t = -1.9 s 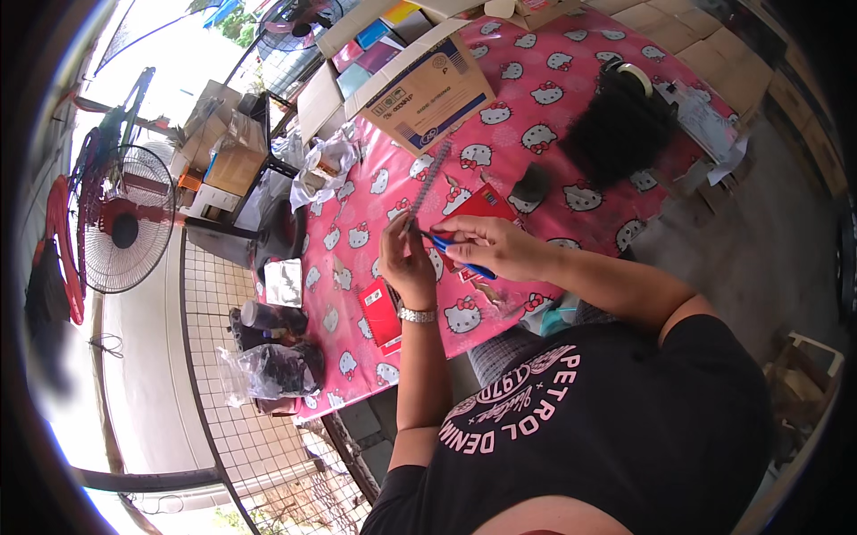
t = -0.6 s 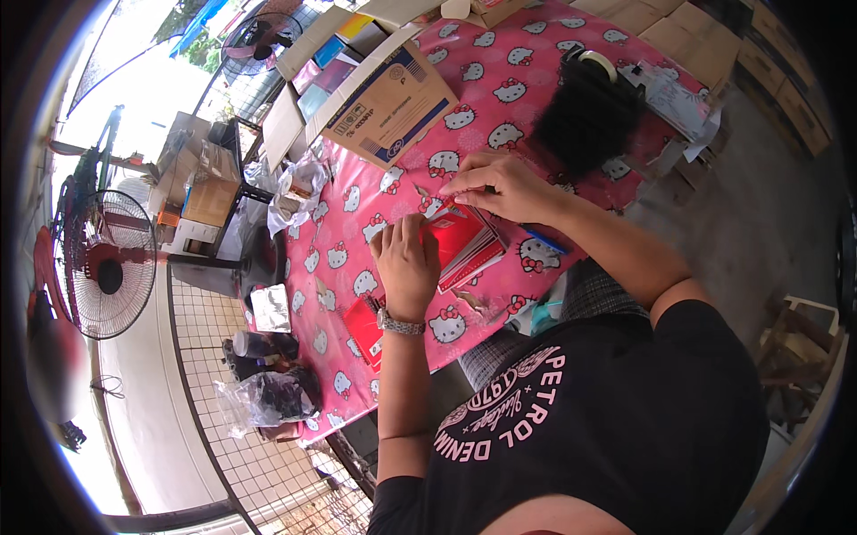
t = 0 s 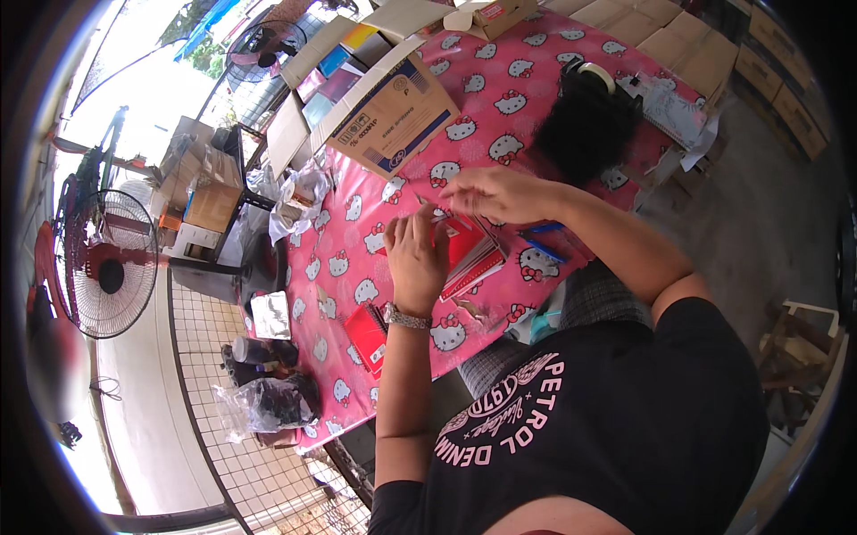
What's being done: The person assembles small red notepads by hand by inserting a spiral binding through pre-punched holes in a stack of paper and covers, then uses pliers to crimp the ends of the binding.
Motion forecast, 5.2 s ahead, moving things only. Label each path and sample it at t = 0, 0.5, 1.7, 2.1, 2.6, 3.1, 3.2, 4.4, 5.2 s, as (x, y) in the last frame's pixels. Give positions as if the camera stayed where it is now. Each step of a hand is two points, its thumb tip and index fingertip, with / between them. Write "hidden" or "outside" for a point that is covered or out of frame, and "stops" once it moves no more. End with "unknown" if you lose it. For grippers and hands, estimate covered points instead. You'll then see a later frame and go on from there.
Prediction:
dark gray stone: (500, 199) (500, 199) (449, 212) (432, 214) (411, 210) (500, 196) stops
red notepad: (454, 239) (451, 242) (440, 245) (441, 251) (439, 250) (442, 243) (438, 246) stops
black spiral binding: (443, 214) hidden (437, 232) (428, 231) (428, 224) (427, 220) (425, 225) (399, 242) (404, 240)
left hand: (446, 224)/(436, 215) (446, 228)/(442, 221) (450, 242)/(426, 229) (428, 242)/(409, 229) (412, 240)/(400, 234) (414, 242)/(407, 241) (411, 241)/(404, 240) (401, 247)/(392, 242) (411, 239)/(405, 238)
right hand: (463, 206)/(443, 192) (468, 189)/(461, 178) (448, 217)/(438, 217) (428, 222)/(424, 220) (408, 214)/(411, 214) (462, 196)/(464, 185) (421, 218)/(428, 213) (405, 224)/(409, 213) (429, 226)/(423, 216)

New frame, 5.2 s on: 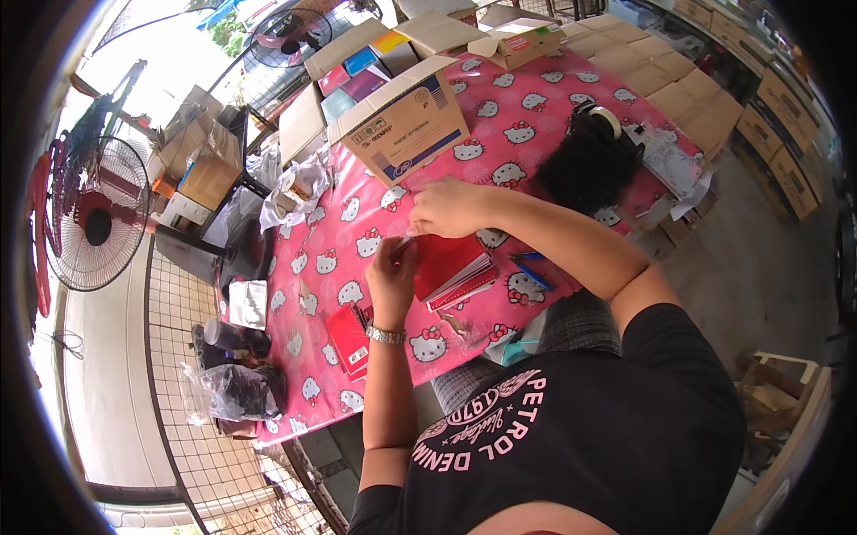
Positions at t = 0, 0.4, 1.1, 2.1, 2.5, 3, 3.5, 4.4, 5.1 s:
blue-handled pliers: (529, 266) (529, 266) (529, 266) (529, 266) (525, 236) (448, 281) (435, 278) (427, 282) (527, 279)
red notepad: (439, 258) (440, 258) (439, 255) (444, 254) (433, 242) (437, 240) (428, 230) (428, 238) (343, 335)
black spiral binding: (404, 245) (409, 240) (413, 236) (432, 238) (419, 225) (424, 227) (412, 221) (413, 231) hidden
left hand: (412, 245)/(406, 243) (411, 245)/(405, 243) (411, 247)/(403, 244) (402, 239)/(404, 241) (401, 244)/(393, 244) (403, 244)/(397, 247) (401, 249)/(401, 250) (397, 263)/(393, 251) (332, 356)/(323, 354)
right hand: (431, 236)/(426, 224) (420, 237)/(411, 222) (423, 237)/(419, 226) (513, 214)/(521, 204) (523, 256)/(533, 220) (459, 302)/(449, 259) (445, 298)/(435, 258) (433, 298)/(421, 268) (526, 244)/(529, 221)

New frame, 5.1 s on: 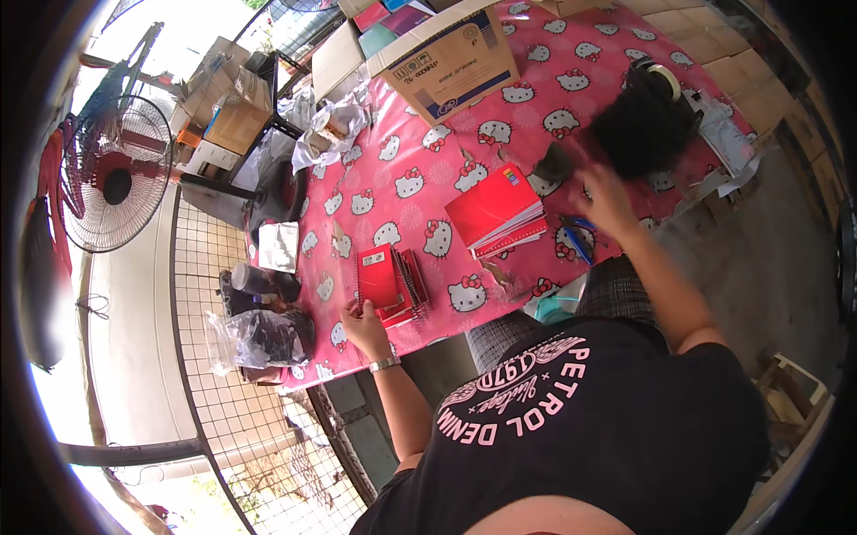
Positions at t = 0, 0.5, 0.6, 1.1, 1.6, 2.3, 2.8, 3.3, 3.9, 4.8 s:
dark gray stone: (553, 165) (553, 165) (553, 165) hidden hidden hidden hidden hidden (531, 156) (516, 157)
black spiral binding: hidden hidden hidden (539, 192) (543, 192) (527, 180) (520, 171) (512, 174) (503, 178) (495, 176)
left hand: (368, 296)/(358, 293) (508, 221)/(507, 203) (513, 221)/(515, 206) (495, 224)/(505, 210) (503, 228)/(510, 206) (478, 191)/(482, 176) (491, 181)/(489, 166) (500, 190)/(496, 175) (504, 190)/(488, 173) (463, 188)/(462, 177)
right hand: (581, 195)/(587, 172) (596, 136)/(596, 134) (594, 126)/(591, 118) (537, 178)/(525, 164) (543, 183)/(531, 169) (532, 175)/(518, 159) (529, 172)/(519, 163) (511, 174)/(502, 157) (533, 164)/(510, 163) (513, 139)/(484, 145)

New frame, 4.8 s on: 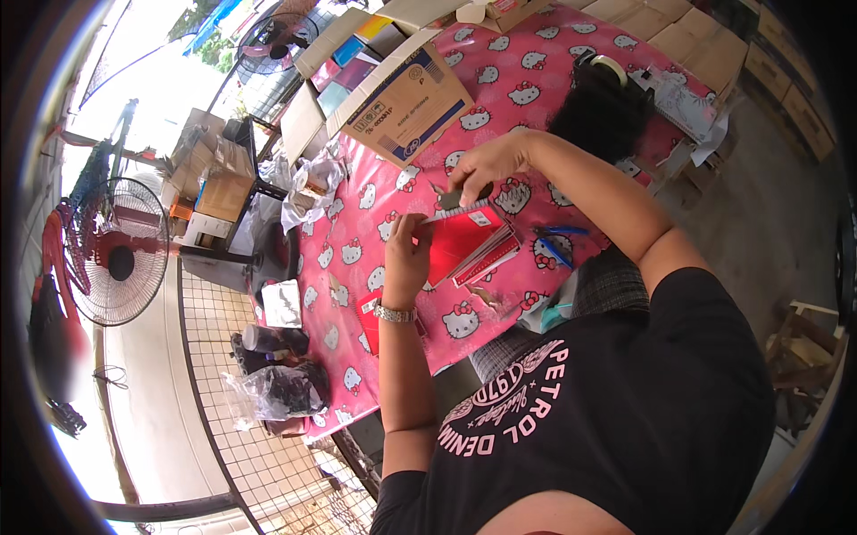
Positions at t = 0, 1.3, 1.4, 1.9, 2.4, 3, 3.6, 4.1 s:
blue-handled pliers: (553, 241) (553, 241) (553, 241) (482, 241) (443, 252) (549, 218) (561, 235) (561, 235)
dark gray stone: (462, 193) (514, 180) (519, 174) stops
red notepad: (458, 237) (453, 222) (441, 219) (447, 211) (454, 211) (376, 316) (372, 322) (372, 322)
black spiral binding: (455, 211) (434, 201) (427, 201) (431, 200) (437, 206) hidden hidden hidden
left hand: (428, 230)/(425, 219) (417, 224)/(413, 222) (411, 232)/(407, 230) (416, 224)/(411, 223) (419, 239)/(416, 232) (337, 292)/(340, 288) (467, 258)/(466, 244) (448, 228)/(444, 219)
right hand: (458, 175)/(436, 186) (517, 199)/(510, 156) (531, 226)/(528, 181) (491, 250)/(476, 212) (457, 263)/(437, 232) (540, 227)/(536, 204) (547, 150)/(547, 147) (478, 206)/(462, 201)

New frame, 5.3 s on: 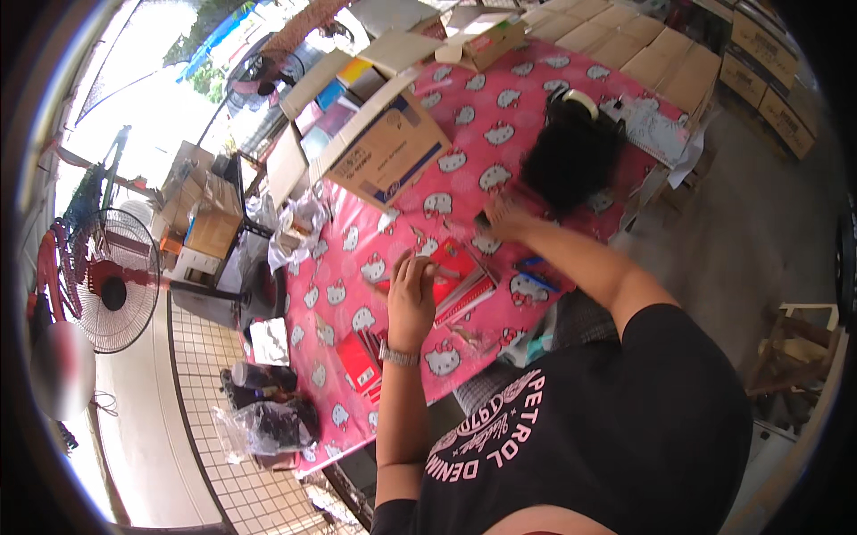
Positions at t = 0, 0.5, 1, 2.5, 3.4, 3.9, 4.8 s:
blue-handled pliers: (533, 273) (533, 273) (533, 273) (522, 265) (424, 315) (523, 283) (523, 283)
dark gray stone: (487, 221) (447, 239) (430, 251) (492, 225) stops
red notepad: (439, 272) (440, 281) (435, 282) (421, 257) (402, 258) (355, 360) (355, 360)
black spiral binding: hidden (438, 267) (431, 264) (409, 241) (400, 254) hidden hidden
left hand: (431, 270)/(428, 261) (444, 275)/(427, 264) (420, 276)/(410, 263) (397, 269)/(391, 262) (389, 293)/(384, 282) (355, 377)/(342, 374) (423, 280)/(418, 267)
right hand: (479, 219)/(483, 194) (450, 252)/(436, 248) (436, 237)/(418, 244) (524, 273)/(522, 243) (423, 306)/(421, 300) (520, 259)/(522, 247) (463, 249)/(447, 239)

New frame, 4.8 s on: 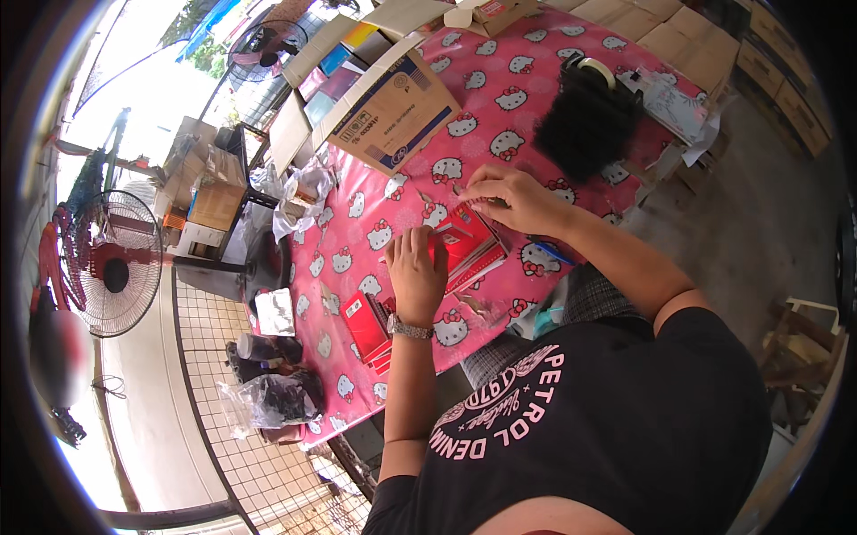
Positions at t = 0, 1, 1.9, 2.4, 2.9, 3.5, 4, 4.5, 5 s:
blue-handled pliers: (549, 250) (549, 250) (549, 250) (549, 250) (549, 250) (549, 250) (519, 243) (388, 289) (376, 307)
dark gray stone: (510, 186) (510, 186) (483, 186) (453, 202) (430, 210) (482, 169) (501, 186) stops
red notepad: (455, 237) (454, 239) (441, 239) (446, 244) (444, 241) (440, 238) (429, 234) (434, 231) (423, 228)
black spiral binding: (479, 205) (456, 218) (439, 239) (449, 229) (439, 219) (425, 217) (424, 209) (430, 218) (417, 215)
left hand: (434, 241)/(429, 228) (442, 234)/(434, 224) (446, 244)/(430, 231) (458, 237)/(437, 222) (428, 238)/(412, 224) (412, 232)/(403, 225) (412, 244)/(405, 237) (408, 246)/(404, 241) (408, 246)/(403, 247)
right hand: (479, 210)/(461, 199) (480, 221)/(469, 212) (475, 202)/(472, 194) (450, 217)/(448, 217) (427, 214)/(424, 219) (473, 187)/(484, 167) (542, 244)/(537, 212) (448, 277)/(431, 241) (439, 284)/(420, 252)

